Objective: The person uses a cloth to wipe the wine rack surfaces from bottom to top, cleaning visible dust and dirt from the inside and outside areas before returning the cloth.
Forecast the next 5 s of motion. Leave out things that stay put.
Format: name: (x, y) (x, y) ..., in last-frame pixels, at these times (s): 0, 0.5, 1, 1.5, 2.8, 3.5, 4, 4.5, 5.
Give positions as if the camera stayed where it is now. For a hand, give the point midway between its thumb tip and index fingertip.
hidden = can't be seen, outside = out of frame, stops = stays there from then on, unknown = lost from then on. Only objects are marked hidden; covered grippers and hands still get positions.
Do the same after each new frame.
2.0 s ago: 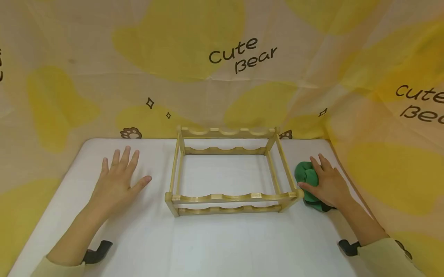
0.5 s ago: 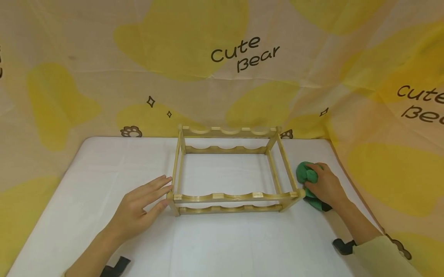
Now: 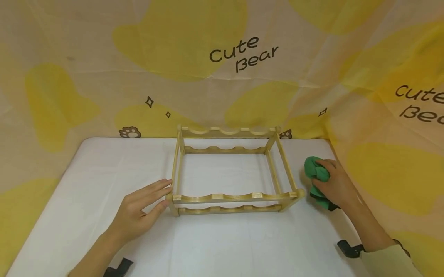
green cloth: (321, 182) (323, 179) (326, 180) (321, 190) (278, 232) (278, 229) (263, 229) (245, 227) (237, 227)
right hand: (314, 170) (318, 168) (322, 171) (315, 184) (268, 231) (268, 228) (254, 230) (236, 229) (229, 230)

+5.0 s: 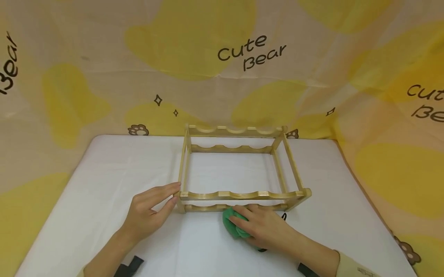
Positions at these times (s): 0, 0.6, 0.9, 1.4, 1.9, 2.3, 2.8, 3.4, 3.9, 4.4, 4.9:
green cloth: (242, 225) (223, 224) (223, 224) (254, 226) (280, 228) (296, 228) (304, 224) (300, 220) (280, 219) (254, 216) (232, 214)
right hand: (235, 228) (215, 227) (214, 226) (246, 229) (270, 230) (287, 229) (299, 223) (296, 219) (277, 219) (250, 218) (227, 216)

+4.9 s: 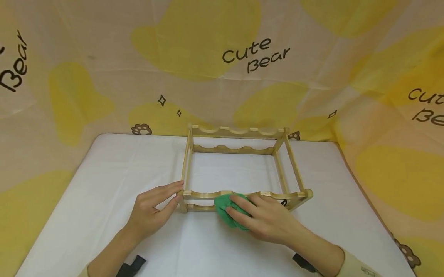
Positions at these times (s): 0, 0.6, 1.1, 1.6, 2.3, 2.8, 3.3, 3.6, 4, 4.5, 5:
green cloth: (234, 213) (224, 213) (247, 215) (273, 217) (301, 219) (298, 190) (272, 140) (251, 131) (230, 142) (221, 156) (218, 158)
right hand: (230, 215) (219, 215) (241, 216) (269, 219) (298, 218) (294, 191) (267, 142) (246, 135) (223, 146) (214, 158) (212, 160)

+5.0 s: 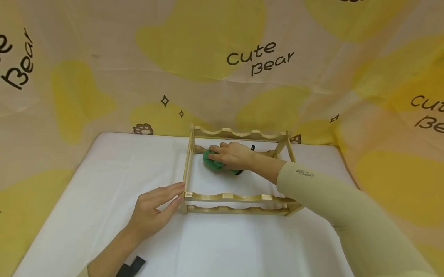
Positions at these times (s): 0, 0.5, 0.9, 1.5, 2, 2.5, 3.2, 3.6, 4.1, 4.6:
green cloth: (219, 160) (233, 161) (246, 161) (237, 161) (221, 160) (214, 150) (237, 147) (256, 146) (260, 147) (240, 143)
right hand: (213, 161) (226, 160) (238, 158) (228, 159) (214, 161) (209, 150) (230, 146) (247, 149) (252, 149) (235, 142)

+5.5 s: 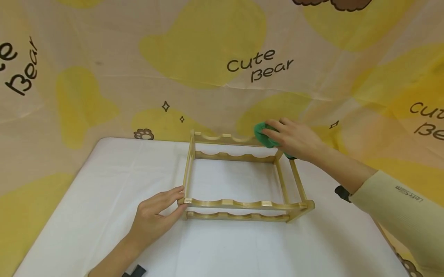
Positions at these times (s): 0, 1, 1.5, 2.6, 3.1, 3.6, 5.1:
green cloth: (273, 138) (320, 157) (326, 174) (333, 181) (335, 181) (337, 182) (341, 181)
wooden wine rack: (241, 178) (240, 178) (238, 180) (241, 183) (242, 181) (244, 180) (252, 186)
left hand: (182, 203) (180, 201) (176, 198) (175, 184) (178, 176) (179, 172) (239, 205)
right hand: (267, 138) (315, 157) (320, 172) (326, 178) (328, 178) (331, 178) (334, 178)

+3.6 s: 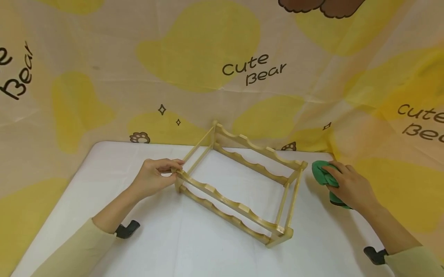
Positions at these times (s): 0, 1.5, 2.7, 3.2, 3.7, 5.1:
wooden wine rack: (240, 182) (248, 187) (248, 188) (245, 194) (245, 199) (246, 183)
left hand: (175, 174) (235, 205) (289, 249) (280, 263) (271, 272) (227, 236)

